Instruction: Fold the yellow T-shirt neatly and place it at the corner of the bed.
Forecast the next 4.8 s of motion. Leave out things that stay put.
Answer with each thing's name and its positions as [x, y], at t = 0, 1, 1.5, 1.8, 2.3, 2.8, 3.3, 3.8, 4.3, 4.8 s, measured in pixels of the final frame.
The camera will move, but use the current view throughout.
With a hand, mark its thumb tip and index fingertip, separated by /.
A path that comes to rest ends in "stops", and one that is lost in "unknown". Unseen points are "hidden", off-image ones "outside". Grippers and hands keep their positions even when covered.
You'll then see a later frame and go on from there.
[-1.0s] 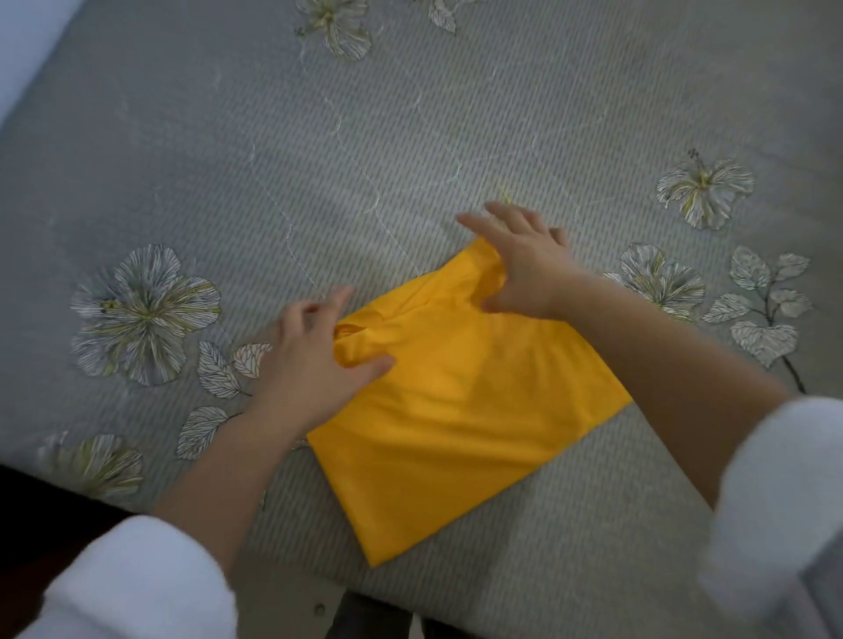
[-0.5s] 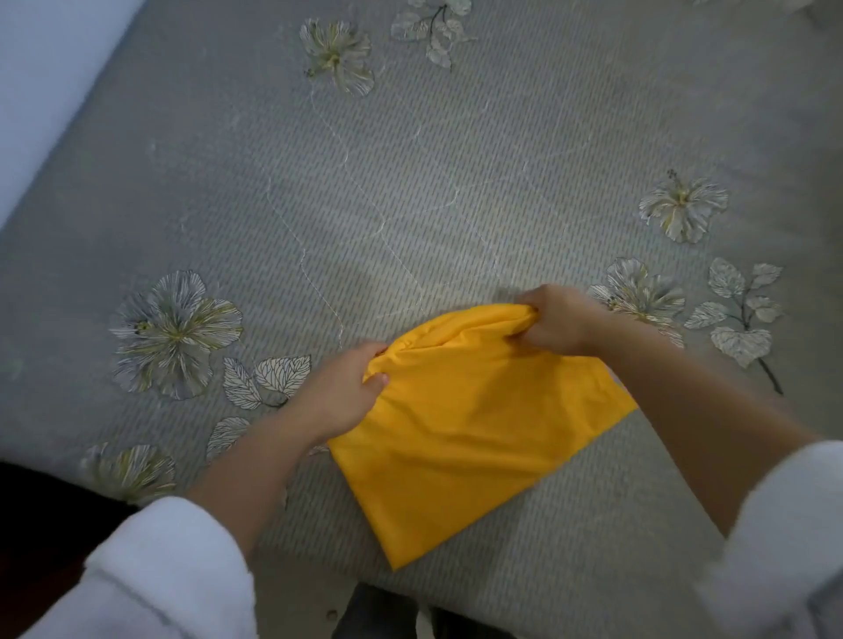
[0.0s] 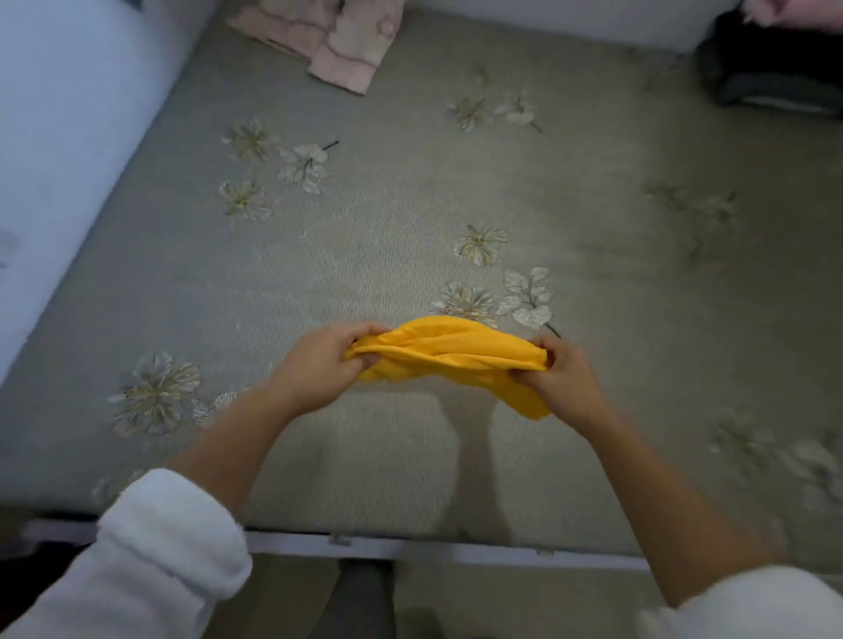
folded yellow T-shirt: [448, 356] outside outside outside outside outside outside outside outside outside
left hand: [383, 356]/[395, 333] outside outside outside outside outside outside outside outside outside
right hand: [510, 375]/[517, 367] outside outside outside outside outside outside outside outside outside

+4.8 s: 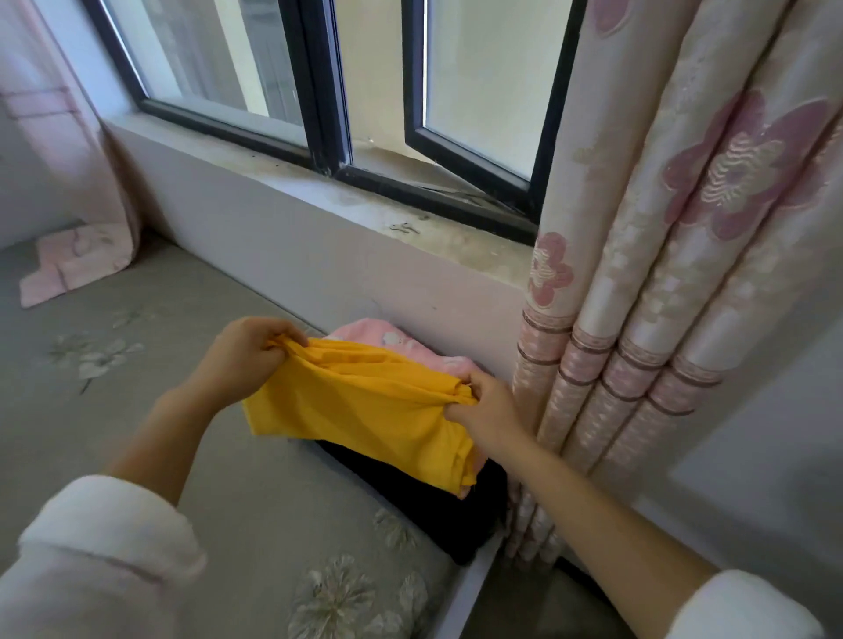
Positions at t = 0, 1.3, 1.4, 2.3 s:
folded yellow T-shirt: [366, 406] [387, 348] [388, 351] [400, 322]
left hand: [274, 355]/[308, 349] [402, 351]/[401, 334] [402, 352]/[398, 332] [456, 423]/[428, 396]
right hand: [444, 416]/[441, 399] [421, 381]/[438, 364] [422, 385]/[444, 367] [442, 275]/[443, 253]

